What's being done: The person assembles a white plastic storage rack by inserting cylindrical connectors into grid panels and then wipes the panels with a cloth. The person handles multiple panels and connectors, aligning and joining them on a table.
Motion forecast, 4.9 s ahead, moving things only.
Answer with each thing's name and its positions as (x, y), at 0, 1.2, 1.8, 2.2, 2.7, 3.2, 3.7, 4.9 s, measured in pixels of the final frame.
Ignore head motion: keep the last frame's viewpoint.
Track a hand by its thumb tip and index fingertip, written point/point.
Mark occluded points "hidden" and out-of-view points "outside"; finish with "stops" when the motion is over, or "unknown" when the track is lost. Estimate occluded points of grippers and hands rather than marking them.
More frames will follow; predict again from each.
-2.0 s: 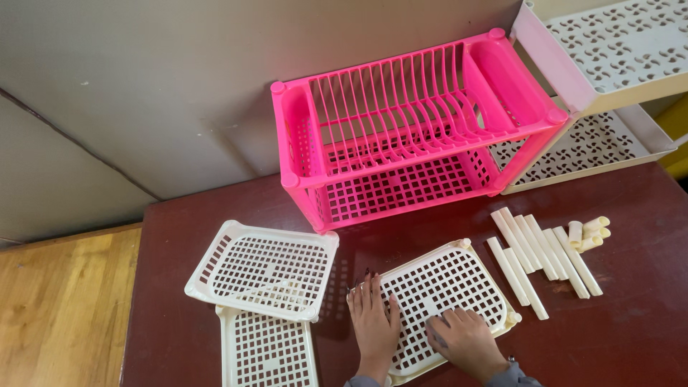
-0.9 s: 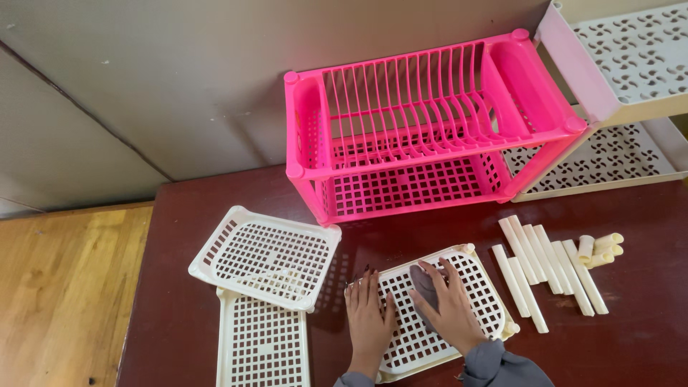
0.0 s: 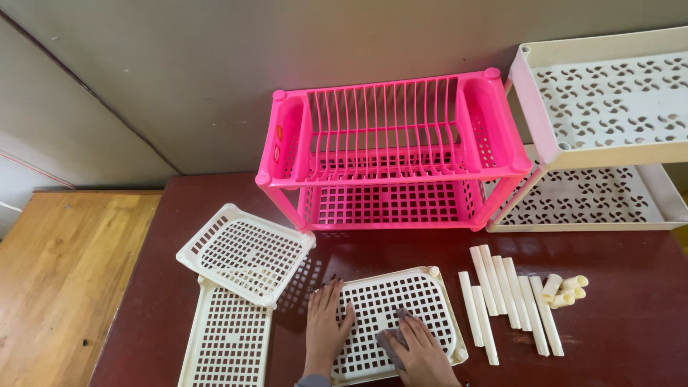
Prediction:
grey cloth: (396, 339) (391, 321) (387, 321) (386, 307) (396, 318) (391, 315) (391, 313) (410, 292)
right hand: (394, 355)/(389, 330) (391, 340)/(385, 314) (382, 337)/(383, 312) (385, 322)/(380, 301) (403, 329)/(391, 317) (404, 332)/(385, 319) (396, 324)/(386, 307) (408, 304)/(403, 278)

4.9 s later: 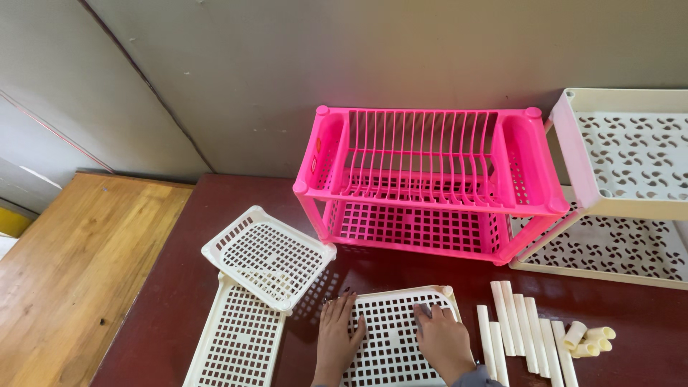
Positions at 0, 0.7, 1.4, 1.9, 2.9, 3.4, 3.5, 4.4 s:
grey cloth: (424, 318) (424, 318) (421, 308) (425, 321) (427, 313) (433, 304) (431, 319) (436, 329)
left hand: (361, 317)/(352, 294) (362, 317)/(353, 294) (361, 318)/(352, 294) (363, 318)/(353, 294) (363, 317)/(354, 294) (363, 320)/(354, 296) (363, 321)/(353, 296) (381, 347)/(361, 313)
right hand: (420, 331)/(418, 303) (415, 331)/(418, 303) (414, 324)/(414, 293) (420, 333)/(422, 313) (418, 327)/(421, 297) (431, 313)/(432, 289) (424, 328)/(428, 301) (444, 354)/(425, 323)

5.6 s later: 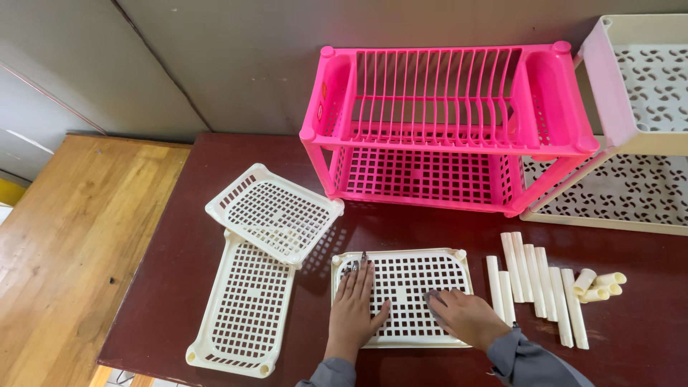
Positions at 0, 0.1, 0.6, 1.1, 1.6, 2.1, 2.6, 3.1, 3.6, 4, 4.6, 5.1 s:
white plastic grid tray: (402, 297) (402, 297) (402, 297) (402, 297) (402, 297) (402, 297) (398, 289) (392, 277) (413, 264) (458, 303) (518, 312) (515, 297)
grey cloth: (436, 299) (439, 293) (424, 318) (408, 317) (416, 311) (455, 307) (464, 315) (524, 361) (572, 373) (613, 363) (573, 374) (578, 334)
left hand: (385, 300)/(367, 266) (385, 301)/(367, 266) (385, 299)/(366, 264) (384, 300)/(364, 265) (382, 299)/(362, 263) (380, 299)/(362, 264) (395, 356)/(394, 304) (385, 321)/(397, 300) (403, 323)/(400, 302) outside/(436, 320) outside/(478, 292) (518, 381)/(473, 276)
right hand: (438, 317)/(432, 296) (441, 310)/(437, 291) (425, 332)/(424, 308) (404, 329)/(402, 303) (407, 323)/(417, 303) (446, 314)/(454, 296) (456, 324)/(461, 303) (516, 350)/(518, 328) (568, 361)/(565, 332) (612, 385)/(620, 334) outside/(549, 370) (574, 372)/(554, 324)

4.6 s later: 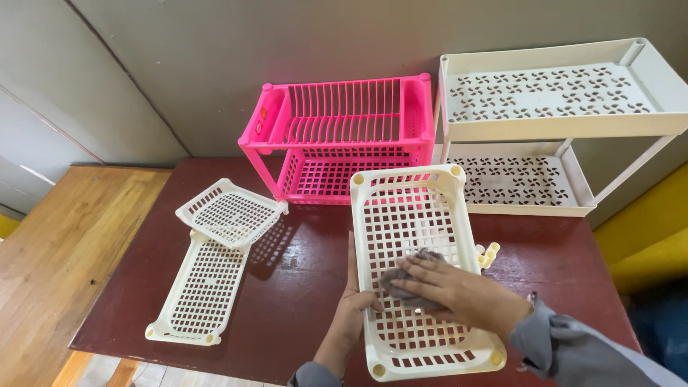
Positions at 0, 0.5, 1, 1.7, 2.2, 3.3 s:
white plastic grid tray: (416, 269) (419, 260) (343, 268) (332, 258) (338, 260) (342, 245)
grey cloth: (415, 282) (426, 259) (499, 298) (508, 324) stops
left hand: (375, 303)/(352, 231) (381, 291)/(356, 225) (336, 293)/(298, 263) (334, 272)/(301, 275) (283, 254)/(262, 232) (188, 275)/(178, 278)
right hand: (426, 318)/(392, 274) (428, 289)/(406, 251) (491, 297)/(487, 277) (466, 306)/(464, 290) (356, 323)/(359, 295) (377, 284)/(355, 269)

